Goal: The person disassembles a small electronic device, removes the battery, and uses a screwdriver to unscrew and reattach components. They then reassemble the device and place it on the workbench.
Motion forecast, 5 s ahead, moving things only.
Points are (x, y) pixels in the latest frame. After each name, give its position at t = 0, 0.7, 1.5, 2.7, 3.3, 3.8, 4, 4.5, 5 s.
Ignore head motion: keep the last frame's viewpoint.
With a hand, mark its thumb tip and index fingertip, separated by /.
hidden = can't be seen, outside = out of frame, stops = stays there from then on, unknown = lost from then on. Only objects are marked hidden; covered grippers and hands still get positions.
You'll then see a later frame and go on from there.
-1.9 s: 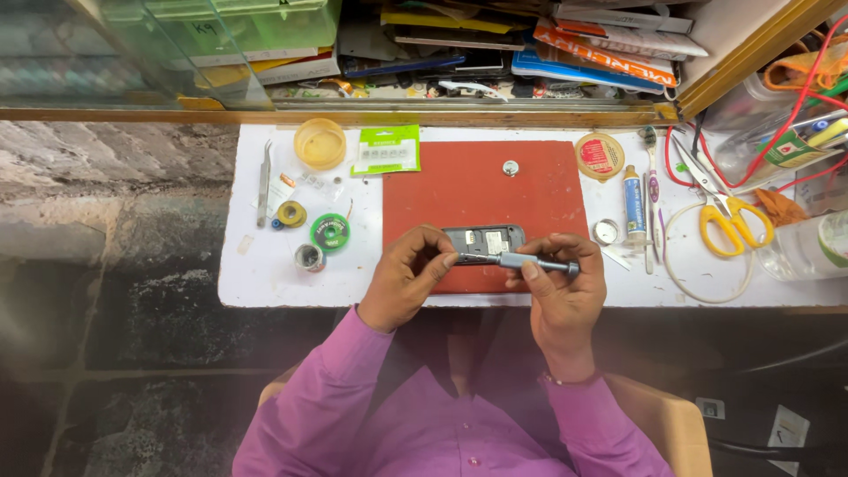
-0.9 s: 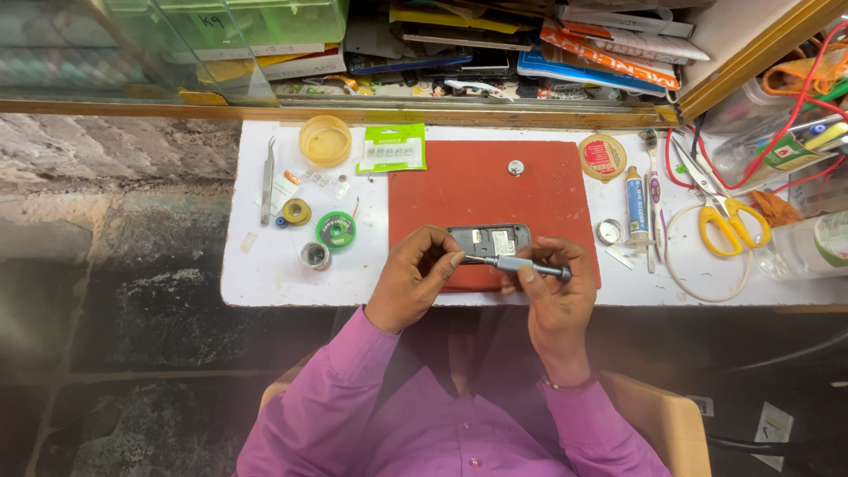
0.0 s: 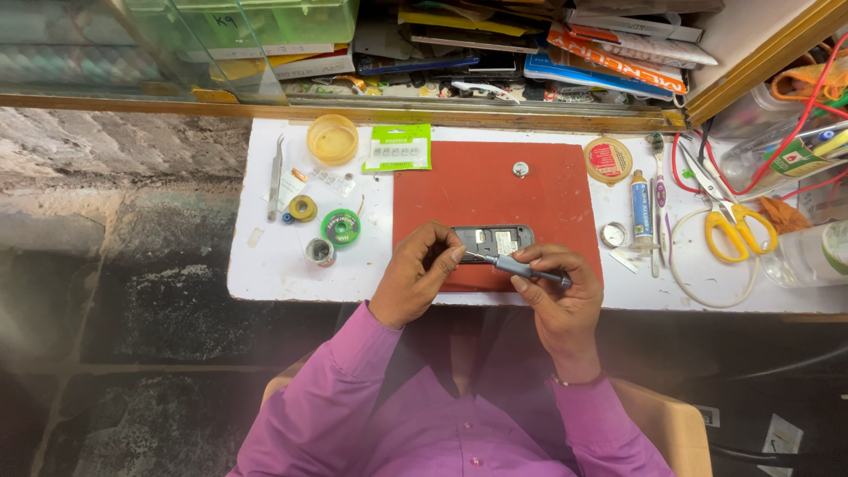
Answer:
black mobile phone: (490, 241) (488, 241) (479, 240) (470, 242) (465, 242) (482, 240) (479, 239) (483, 243) (486, 245)
gray precision screwdriver: (518, 268) (541, 253) (500, 255) (474, 245) (472, 241) (557, 238) outside hidden hidden
left hand: (460, 251)/(454, 253) (465, 266)/(457, 224) (458, 263)/(457, 213) (457, 261)/(456, 221) (457, 264)/(454, 219) (459, 262)/(456, 217) (455, 263)/(455, 213) (456, 264)/(458, 216) (461, 263)/(461, 226)
right hand: (517, 282)/(536, 267) (540, 265)/(565, 238) (499, 268)/(498, 239) (459, 266)/(447, 232) (474, 260)/(463, 234) (558, 243)/(550, 225) (814, 182)/outside outside (519, 255)/(523, 221)

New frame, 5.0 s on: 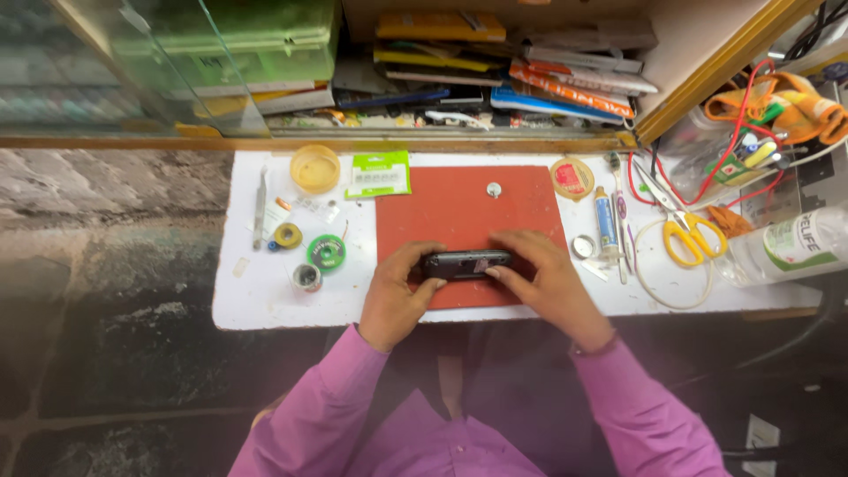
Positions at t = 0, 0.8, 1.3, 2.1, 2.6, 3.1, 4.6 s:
black mobile phone: (465, 264) (453, 271) (464, 275) (494, 265) (488, 274) (476, 262) hidden
left hand: (443, 282)/(441, 247) (447, 278)/(446, 261) (440, 268)/(445, 254) (477, 270)/(473, 243) (477, 280)/(485, 262) (472, 269)/(471, 253) (449, 286)/(445, 277)
right hand: (496, 271)/(498, 240) (475, 279)/(479, 263) (481, 275)/(482, 262) (502, 275)/(503, 249) (488, 286)/(489, 257) (482, 283)/(477, 263) outside

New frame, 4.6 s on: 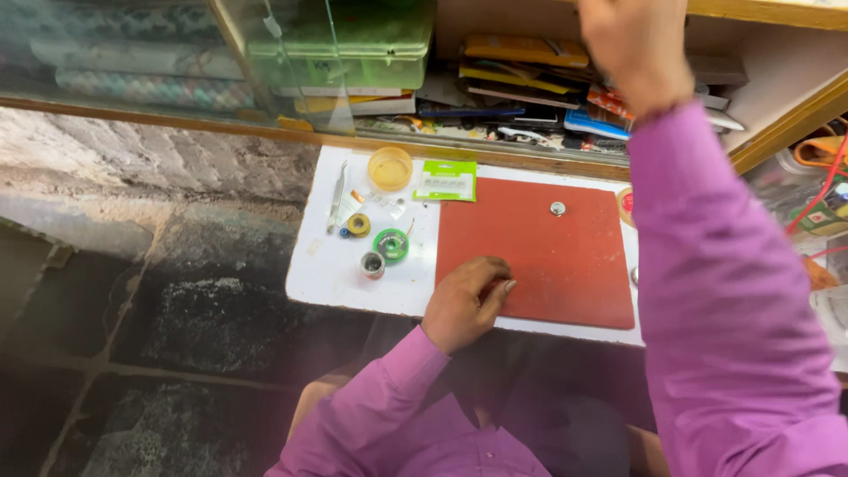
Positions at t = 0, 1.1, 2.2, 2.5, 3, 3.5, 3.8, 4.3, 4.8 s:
green solder wick spool: (391, 244) (824, 198) hidden hidden hidden hidden hidden hidden hidden
metal tweezers: (337, 199) (337, 199) (337, 199) (337, 199) (344, 195) outside hidden hidden hidden
yellow flux tub: (390, 168) (390, 168) (390, 168) (390, 168) (390, 168) (390, 168) (390, 168) (390, 168) (437, 189)
left hand: (510, 286)/(507, 278) (481, 357)/(480, 342) (492, 329)/(498, 310) (490, 335)/(494, 312) (490, 335)/(498, 312) (486, 324)/(491, 309) (486, 321)/(494, 308) stops
right hand: (584, 18)/(585, 20) (824, 206)/(841, 185) (526, 247)/(523, 228) (378, 191)/(349, 184) (358, 180)/(359, 183) outside outside (491, 202)/(478, 164) (428, 218)/(433, 163)

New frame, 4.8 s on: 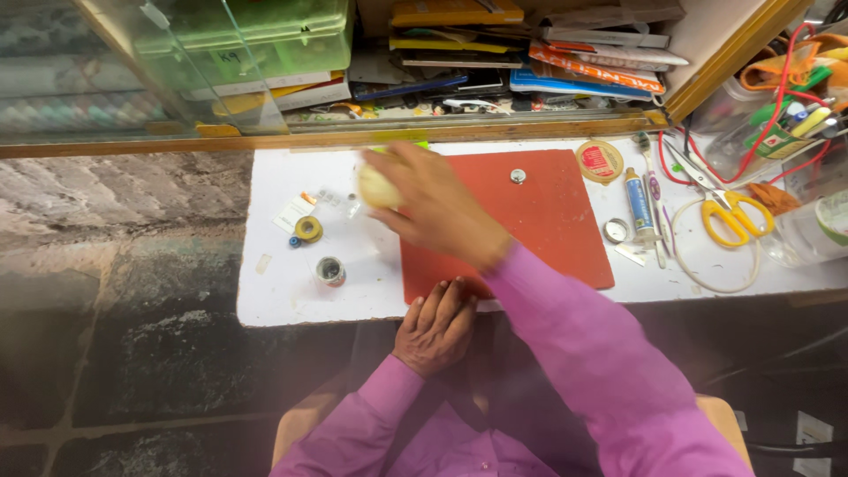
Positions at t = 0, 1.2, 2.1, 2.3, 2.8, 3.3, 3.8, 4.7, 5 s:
yellow flux tub: (378, 186) (484, 234) (680, 161) (673, 159) (663, 163) stops
round lid with red label: (599, 160) (500, 220) (692, 152) (681, 146) (672, 152) stops
yellow-handled scissors: (721, 196) (721, 196) (721, 196) (721, 196) (731, 204) (792, 212) outside outside outside
right hand: (377, 218)/(369, 157) (509, 251)/(501, 204) (672, 179)/(690, 147) (665, 170)/(688, 140) (712, 236)/(729, 191) (803, 190)/(799, 173) outside (659, 183)/(670, 171) (636, 205)/(644, 183)

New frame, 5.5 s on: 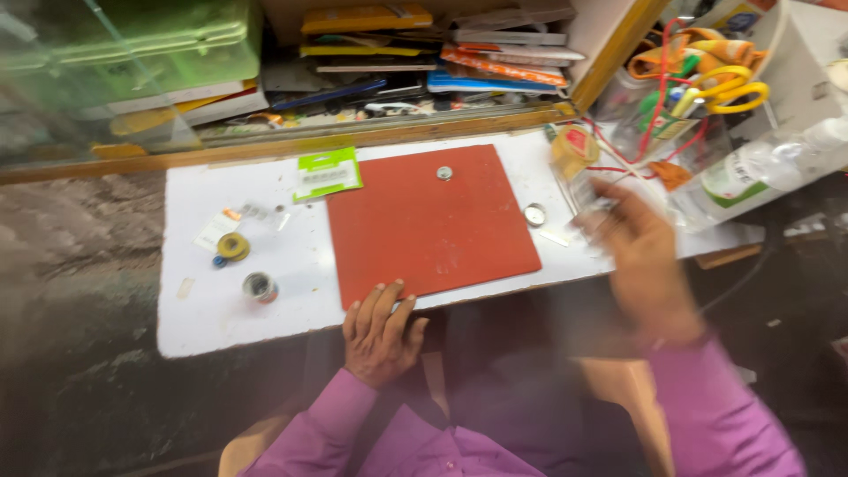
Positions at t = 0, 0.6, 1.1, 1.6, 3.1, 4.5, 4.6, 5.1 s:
blue glue tube: (596, 208) hidden hidden (435, 328) (465, 276) hidden hidden hidden
small blue cap: (220, 261) (220, 261) (318, 266) (444, 271) (485, 261) hidden hidden hidden
left hand: (423, 316)/(410, 293) (395, 323)/(385, 300) (436, 345)/(431, 316) (442, 343)/(434, 311) (460, 294)/(461, 257) (437, 269)/(435, 237) stops
right hand: (585, 220)/(584, 192) (329, 311)/(305, 288) (213, 294)/(215, 283) (446, 286)/(444, 268) (482, 268)/(494, 260) (688, 81)/(683, 79) (680, 79)/(679, 77) (576, 197)/(582, 180)

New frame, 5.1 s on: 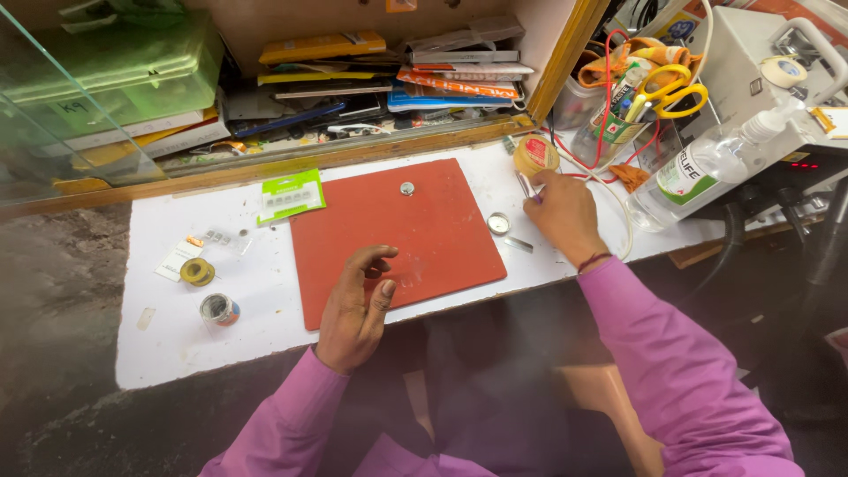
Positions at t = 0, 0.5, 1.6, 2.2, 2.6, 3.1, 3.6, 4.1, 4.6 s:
purple and white toothbrush: (533, 187) (711, 68) (615, 44) (644, 36) (661, 74) (670, 73) stops
thin metal rod tool: (522, 184) (522, 184) (522, 184) (522, 184) (522, 184) (522, 202) (540, 187) (546, 190) (692, 73)
right hand: (531, 200)/(536, 184) (675, 83)/(679, 69) (623, 43)/(659, 37) (637, 49)/(646, 29) (653, 86)/(667, 80) (545, 208)/(543, 191) (538, 195)/(533, 175) (557, 200)/(557, 187) (717, 83)/(705, 78)

